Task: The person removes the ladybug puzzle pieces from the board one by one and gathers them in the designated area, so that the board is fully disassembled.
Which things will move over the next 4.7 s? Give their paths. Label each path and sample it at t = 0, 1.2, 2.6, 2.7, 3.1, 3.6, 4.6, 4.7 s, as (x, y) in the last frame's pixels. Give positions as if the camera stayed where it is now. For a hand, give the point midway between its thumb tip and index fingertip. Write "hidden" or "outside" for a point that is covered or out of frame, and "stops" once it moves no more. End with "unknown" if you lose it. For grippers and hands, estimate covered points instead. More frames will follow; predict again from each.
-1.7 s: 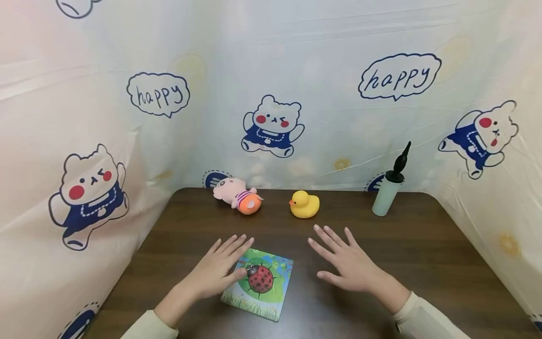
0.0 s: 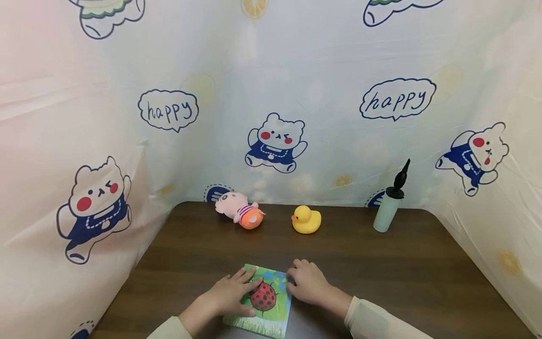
blue and green corner puzzle piece: (282, 280) (283, 277) (281, 276) (281, 275) (281, 275) (280, 276) (286, 275) (291, 272)
right hand: (278, 283) (283, 278) (277, 274) (278, 273) (277, 274) (276, 272) (282, 262) (287, 260)

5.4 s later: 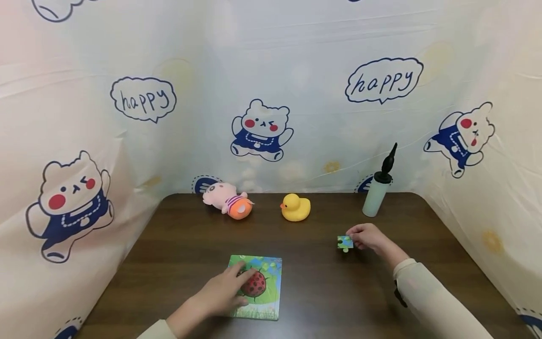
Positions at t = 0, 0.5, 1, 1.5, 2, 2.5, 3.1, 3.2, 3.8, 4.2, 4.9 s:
blue and green corner puzzle piece: (345, 243) (363, 242) (363, 241) (359, 242) (359, 238) (361, 242) stops
left hand: (245, 288) (235, 286) (236, 286) (236, 286) (236, 284) (230, 284) stops
right hand: (341, 238) (359, 235) (363, 237) (351, 238) (347, 239) (312, 230) (283, 247) (277, 253) (262, 268) (262, 273) (257, 269)

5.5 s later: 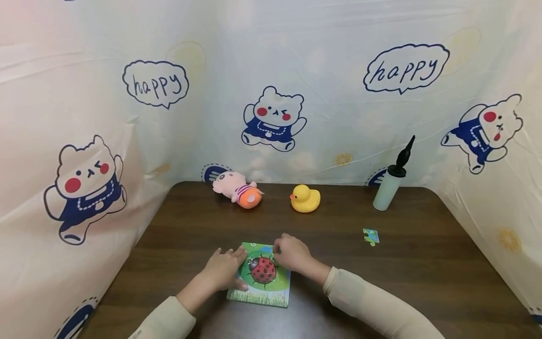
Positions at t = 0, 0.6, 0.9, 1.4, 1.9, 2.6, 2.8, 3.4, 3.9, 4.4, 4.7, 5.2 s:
blue, green and red edge puzzle piece: (266, 251) (264, 252) (263, 251) (263, 251) (264, 249) (297, 230) (307, 228) (329, 231) stops
right hand: (267, 256) (264, 251) (261, 249) (262, 250) (264, 248) (295, 228) (307, 226) (327, 227) (327, 228) (326, 229) (326, 228) (315, 224)

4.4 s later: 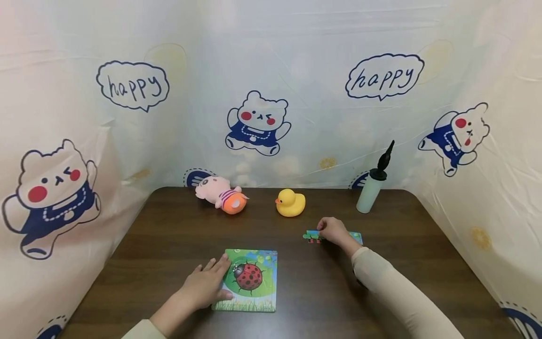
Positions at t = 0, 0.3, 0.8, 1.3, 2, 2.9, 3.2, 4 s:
right hand: (311, 233) (311, 231) (300, 228) (275, 236) (237, 269) (225, 255) (225, 254) (229, 248)

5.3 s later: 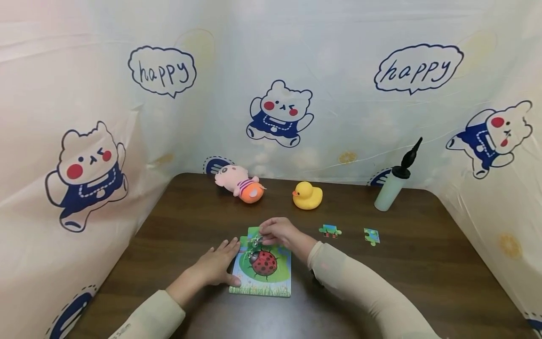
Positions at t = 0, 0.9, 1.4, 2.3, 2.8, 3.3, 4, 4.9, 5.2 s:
green corner puzzle piece: (255, 236) (287, 222) (291, 222) stops
right hand: (251, 229) (283, 217) (288, 218) (289, 221) (285, 222) (277, 263) (274, 276) (275, 266) (276, 263)

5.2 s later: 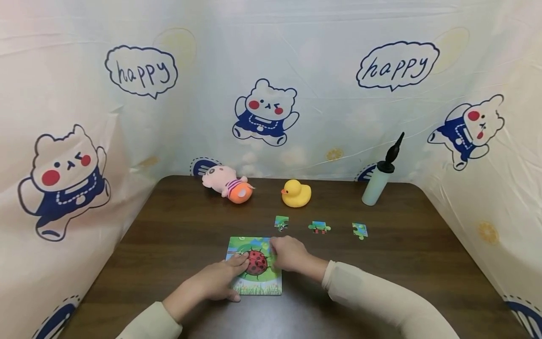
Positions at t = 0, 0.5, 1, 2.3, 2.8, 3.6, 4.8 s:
red-spotted and green puzzle piece: (269, 260) (270, 260) (270, 261) (273, 252) (290, 247) (321, 244) (362, 253)
right hand: (266, 262) (267, 262) (267, 261) (271, 248) (288, 242) (322, 240) (361, 250)

